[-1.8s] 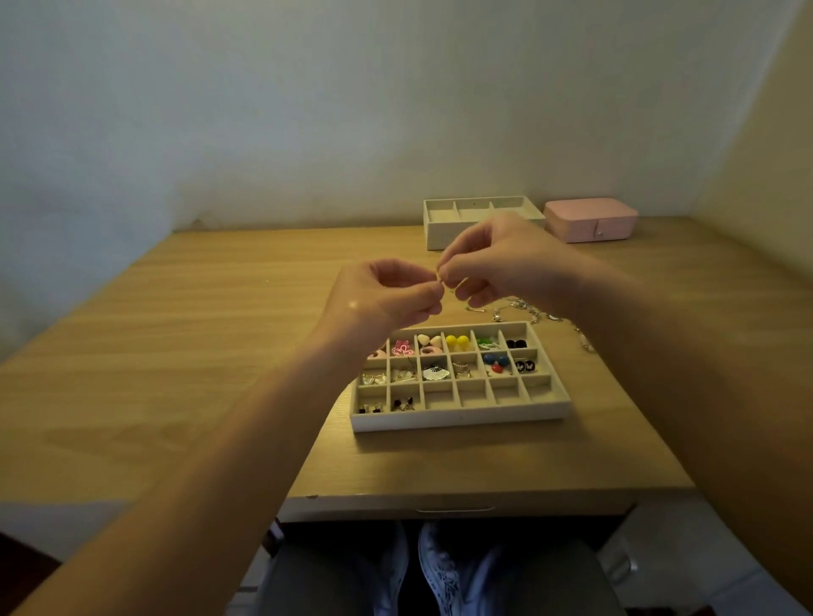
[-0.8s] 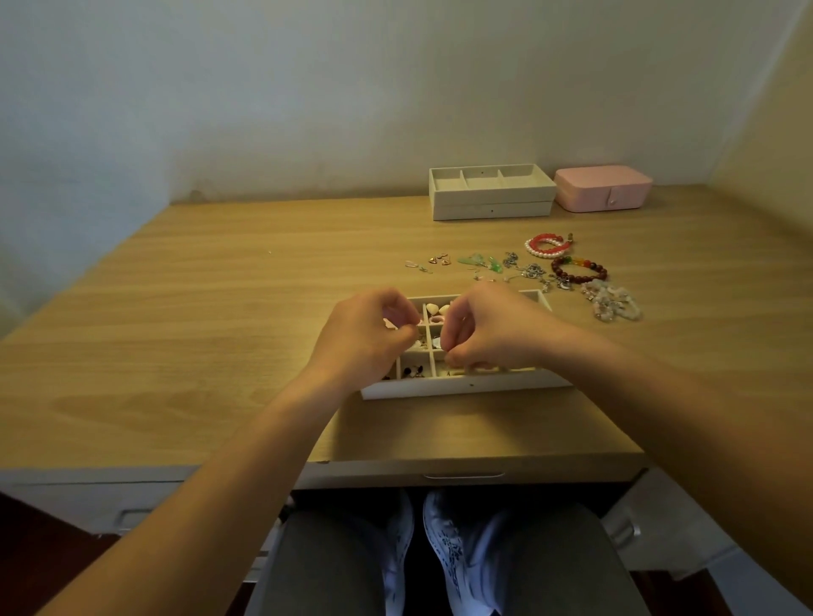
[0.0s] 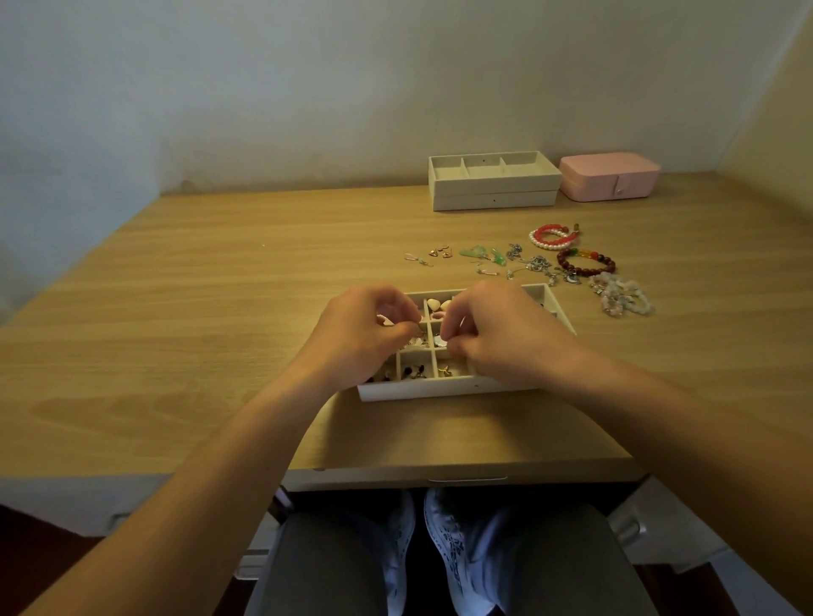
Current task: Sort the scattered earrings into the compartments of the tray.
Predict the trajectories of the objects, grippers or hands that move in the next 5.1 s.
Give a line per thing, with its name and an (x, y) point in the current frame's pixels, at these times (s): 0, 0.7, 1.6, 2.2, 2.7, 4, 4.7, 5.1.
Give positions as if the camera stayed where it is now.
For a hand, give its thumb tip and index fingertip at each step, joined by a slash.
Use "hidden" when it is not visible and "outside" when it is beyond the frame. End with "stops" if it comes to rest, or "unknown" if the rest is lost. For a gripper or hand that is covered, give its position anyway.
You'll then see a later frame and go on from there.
hoop earring with sparkly white charm: (446, 249) (446, 249) (446, 249) (446, 246) (447, 209) (447, 309) (457, 366) (456, 367)
left hand: (416, 326)/(423, 323) (421, 338)/(445, 347) (419, 231)/(430, 226) (421, 238)/(428, 232) (445, 212)/(449, 212) (435, 305)/(437, 311) (403, 345)/(436, 321) (400, 346)/(435, 326)
right hand: (446, 340)/(435, 340) (465, 354)/(438, 358) (452, 227)/(438, 224) (442, 244)/(441, 243) (448, 206)/(444, 202) (456, 310)/(448, 307) (457, 367)/(445, 359) (459, 359)/(445, 354)

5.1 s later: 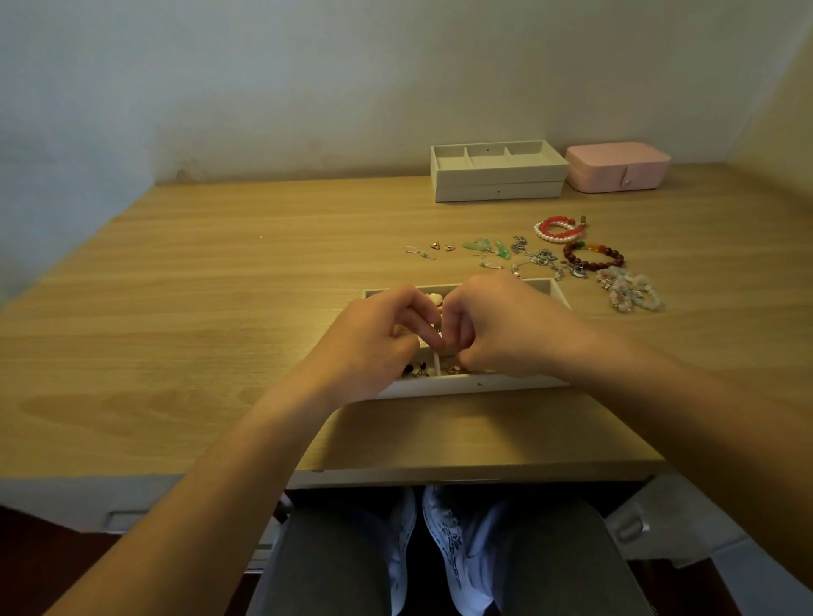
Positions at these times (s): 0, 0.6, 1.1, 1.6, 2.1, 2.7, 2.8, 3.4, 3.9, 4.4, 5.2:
green flower dangle earring: (499, 249) (499, 249) (499, 249) (499, 249) (499, 249) (499, 249) (499, 249) (491, 203) (500, 201) (488, 231) (499, 225)
pale green flower dangle earring: (478, 245) (478, 245) (478, 245) (478, 245) (478, 245) (478, 245) (478, 245) (486, 239) (470, 210) stops
left hand: (401, 343)/(438, 322) (398, 341)/(438, 327) (410, 345)/(448, 325) (428, 341)/(462, 309) (427, 230)/(446, 228) (444, 207)/(454, 210) (449, 211)/(460, 212) (488, 229)/(484, 207) (463, 210)/(471, 201) (464, 219)/(469, 203) (460, 219)/(466, 203)
right hand: (463, 356)/(448, 351) (463, 340)/(442, 344) (487, 345)/(450, 345) (475, 338)/(444, 335) (525, 245)/(497, 238) (489, 250)/(489, 235) (491, 252)/(487, 235) (499, 193)/(491, 184) (510, 193)/(509, 185) (479, 219)/(471, 217) (490, 207)/(480, 205)

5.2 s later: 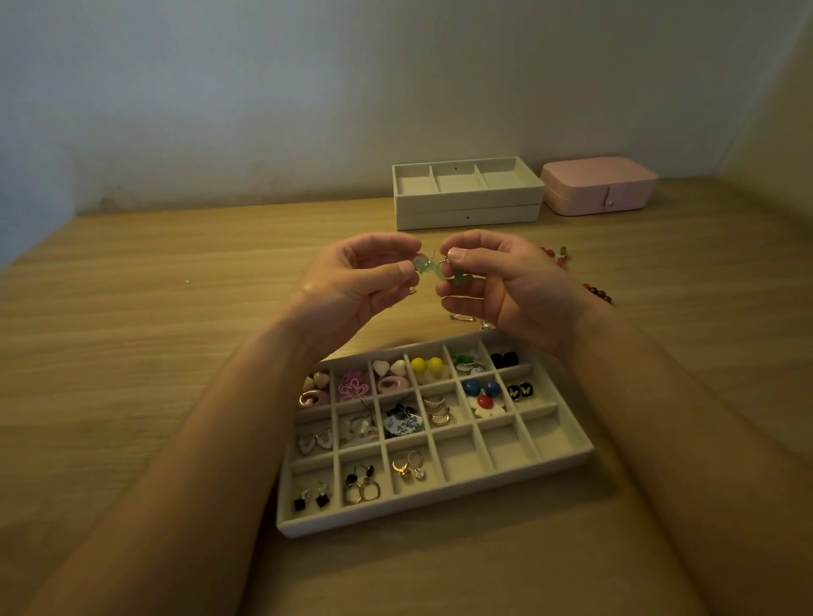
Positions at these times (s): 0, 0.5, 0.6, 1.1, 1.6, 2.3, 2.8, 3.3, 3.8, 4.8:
green flower dangle earring: (460, 276) (459, 286) (462, 286) (464, 303) (472, 303) (461, 312) (449, 321) (468, 326) (467, 349) (460, 455)
pale green flower dangle earring: (426, 264) (421, 266) (421, 266) (421, 268) (405, 281) (411, 347) stops
left hand: (411, 272)/(419, 248) (409, 261)/(419, 247) (411, 264)/(419, 248) (409, 265)/(423, 245) (401, 280)/(407, 268) (438, 267)/(437, 256) (465, 346)/(439, 306) (432, 299)/(427, 291) (431, 318)/(432, 310) (439, 413)/(442, 402)
right hand: (448, 254)/(436, 251) (444, 262)/(436, 258) (444, 265)/(438, 261) (434, 289)/(438, 286) (451, 289)/(452, 286) (427, 265)/(433, 255) (446, 291)/(434, 283) (481, 288)/(454, 309) (494, 360)/(476, 340) (470, 443)/(454, 440)

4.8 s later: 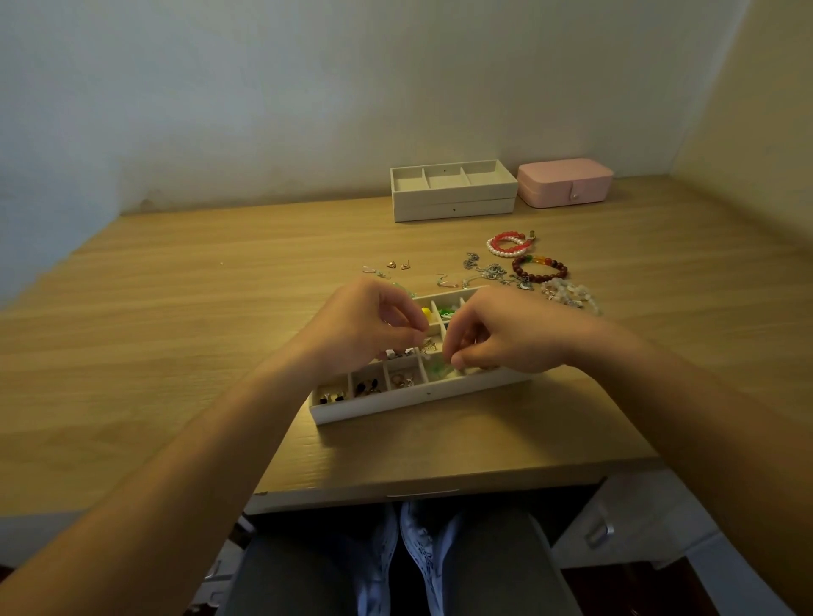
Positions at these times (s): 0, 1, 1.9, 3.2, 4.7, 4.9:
green flower dangle earring: (440, 366) (436, 374) (436, 374) (434, 376) (424, 382) (424, 382)
left hand: (425, 339)/(426, 330) (427, 353)/(429, 335) (407, 350)/(431, 360) (414, 358)/(442, 365) (409, 342)/(387, 359) (391, 258)/(387, 283)
right hand: (447, 359)/(435, 358) (445, 338)/(433, 347) (434, 343)/(434, 354) (453, 356)/(433, 372) (416, 300)/(413, 307) (406, 272)/(401, 272)

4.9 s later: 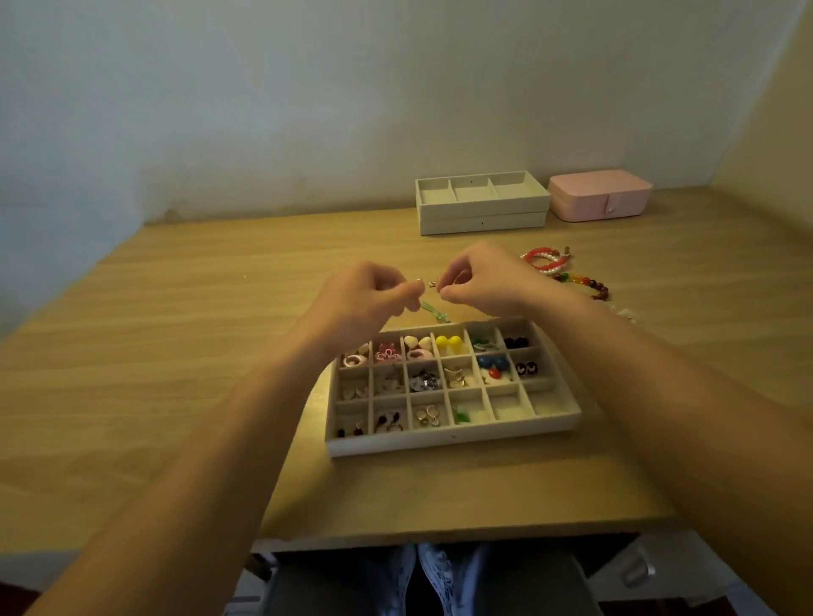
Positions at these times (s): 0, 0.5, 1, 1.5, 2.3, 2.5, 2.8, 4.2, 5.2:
pale green flower dangle earring: (434, 312) (425, 307) (426, 288) (428, 263) (435, 273) (443, 298) (482, 368) (475, 411) (474, 407)
left hand: (426, 280)/(421, 307) (410, 261)/(414, 282) (434, 283)/(430, 269) (421, 273)/(421, 266) (427, 298)/(431, 285) (433, 318)/(440, 306) (458, 381)/(470, 368) (454, 415)/(470, 412) (447, 407)/(479, 413)
right hand: (438, 292)/(433, 292) (425, 316)/(430, 313) (431, 265)/(432, 265) (448, 271)/(439, 267) (446, 254)/(439, 249) (450, 277)/(446, 272) (471, 347)/(469, 334) (462, 389)/(452, 389) (471, 379)/(455, 383)

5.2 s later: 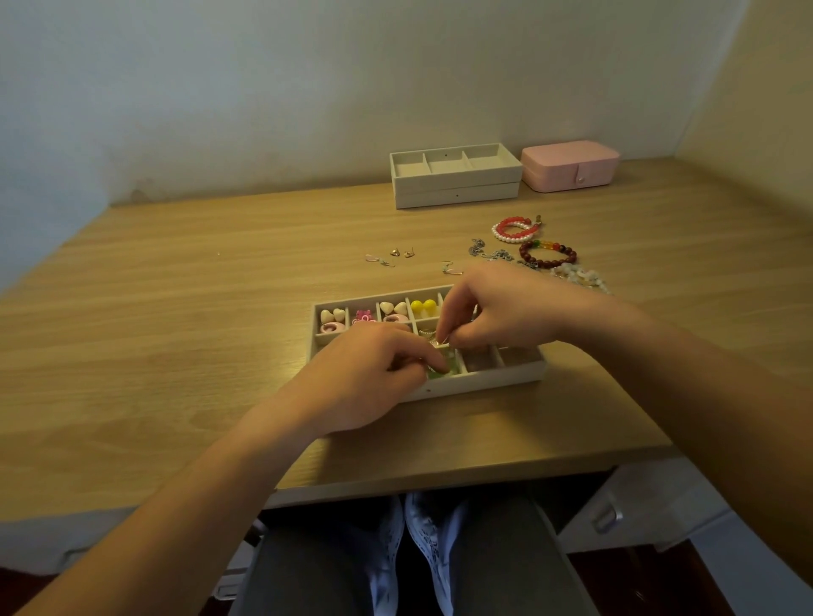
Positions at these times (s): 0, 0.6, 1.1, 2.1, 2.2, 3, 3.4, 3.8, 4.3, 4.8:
pale green flower dangle earring: (446, 361) (445, 363) (449, 366) (449, 366) (448, 367) (434, 373) stops
small gold heart earring: (409, 254) (409, 254) (409, 254) (409, 254) (409, 254) (409, 254) (409, 254) (407, 251) (393, 209) (412, 225)
left hand: (422, 364)/(452, 368) (420, 355)/(443, 350) (419, 360)/(445, 365) (418, 354)/(446, 355) (414, 353)/(441, 354) (372, 309)/(343, 282) (372, 244)/(388, 237) (365, 251)/(382, 242) (398, 225)/(391, 219) (410, 214)/(404, 216)
right hand: (444, 338)/(429, 342) (443, 338)/(427, 344) (454, 350)/(440, 359) (458, 346)/(434, 363) (459, 346)/(437, 364) (454, 289)/(442, 265) (447, 237)/(433, 234) (408, 250)/(402, 248) (399, 214)/(391, 218) (412, 217)/(405, 210)

